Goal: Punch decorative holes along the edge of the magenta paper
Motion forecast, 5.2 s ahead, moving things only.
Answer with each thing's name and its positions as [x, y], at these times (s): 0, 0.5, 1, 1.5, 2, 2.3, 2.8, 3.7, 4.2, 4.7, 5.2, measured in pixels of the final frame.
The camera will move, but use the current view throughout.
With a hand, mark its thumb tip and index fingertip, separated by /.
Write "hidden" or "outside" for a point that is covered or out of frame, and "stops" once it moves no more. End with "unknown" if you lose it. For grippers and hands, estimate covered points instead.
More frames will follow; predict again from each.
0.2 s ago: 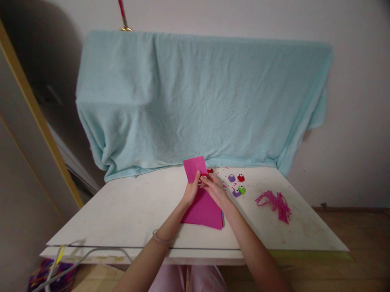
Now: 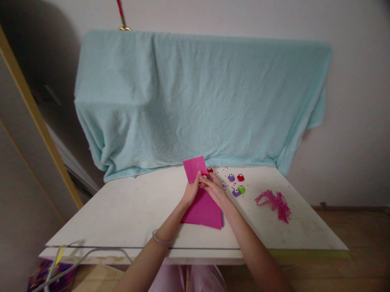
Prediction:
small magenta paper sheet: [194, 168] [194, 168] [192, 167] [185, 167] [186, 167] [186, 168] [187, 167] [190, 168] [191, 167] [194, 165] [196, 170]
red craft hole punch: [204, 177] [205, 176] [202, 177] [202, 177] [204, 177] [204, 177] [205, 176] [208, 175] [209, 174] [213, 173] [214, 172]
right hand: [203, 178]/[204, 176] [202, 179]/[204, 177] [203, 177]/[202, 176] [205, 176]/[203, 175] [207, 175]/[205, 175] [206, 175]/[204, 175] [208, 174]/[206, 173] [212, 171]/[209, 171] [212, 171]/[210, 171] [216, 170]/[213, 169] [217, 169]/[214, 169]

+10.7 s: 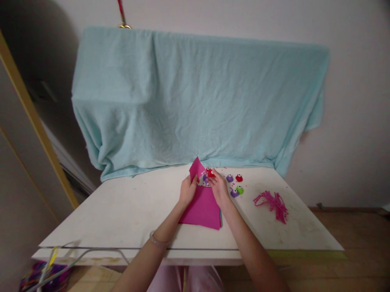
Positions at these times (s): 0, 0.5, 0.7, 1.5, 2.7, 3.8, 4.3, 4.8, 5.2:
red craft hole punch: [211, 174] [212, 173] [212, 173] [211, 173] [207, 175] [203, 176] stops
right hand: [214, 171]/[212, 171] [215, 170]/[213, 171] [214, 170]/[212, 171] [214, 170]/[211, 172] [208, 175]/[207, 172] [202, 178]/[203, 173] stops

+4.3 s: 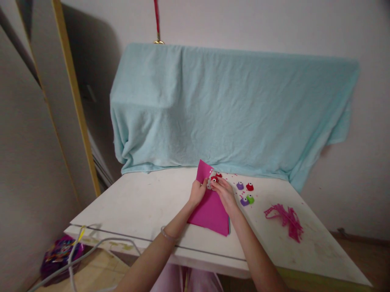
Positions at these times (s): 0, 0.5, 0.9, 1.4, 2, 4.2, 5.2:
red craft hole punch: [214, 179] [213, 179] [212, 180] [213, 180] [213, 181] [225, 186] hidden
right hand: [214, 182]/[215, 178] [213, 183]/[214, 177] [212, 184]/[214, 177] [213, 184]/[214, 177] [212, 184]/[213, 178] [220, 173]/[215, 172] [213, 178]/[215, 173]

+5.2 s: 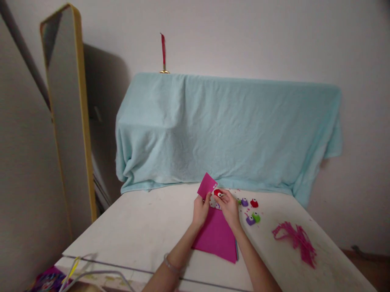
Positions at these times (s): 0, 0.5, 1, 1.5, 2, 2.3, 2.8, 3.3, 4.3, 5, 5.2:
small magenta paper sheet: [207, 186] [208, 187] [207, 188] [207, 188] [209, 189] [209, 189] [212, 192] [213, 190] [217, 193] [212, 188] [213, 188]
left hand: [210, 194]/[212, 196] [211, 195]/[213, 199] [211, 194]/[212, 204] [210, 193]/[214, 203] [211, 194]/[214, 197] [211, 195]/[214, 199] [213, 198]/[215, 196] [213, 197]/[217, 200] [216, 200]/[216, 205] [213, 196]/[214, 203] [212, 195]/[213, 201]
right hand: [216, 196]/[218, 191] [216, 198]/[219, 192] [216, 197]/[219, 192] [216, 196]/[218, 191] [217, 196]/[219, 190] [214, 198]/[218, 191] [216, 198]/[217, 195] [216, 197]/[216, 196] stops

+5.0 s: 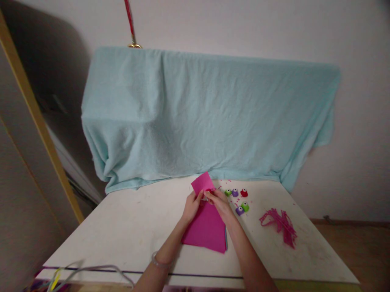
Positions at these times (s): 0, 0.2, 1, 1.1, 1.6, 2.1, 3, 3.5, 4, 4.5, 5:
small magenta paper sheet: [202, 183] [203, 183] [202, 183] [202, 183] [192, 180] [193, 180] [193, 178] [194, 178] [198, 180] stops
left hand: [203, 192]/[204, 197] [202, 191]/[203, 196] [201, 191]/[204, 193] [202, 191]/[203, 195] [195, 188]/[198, 196] [197, 189]/[198, 196] [197, 188]/[198, 192] [198, 189]/[199, 197] stops

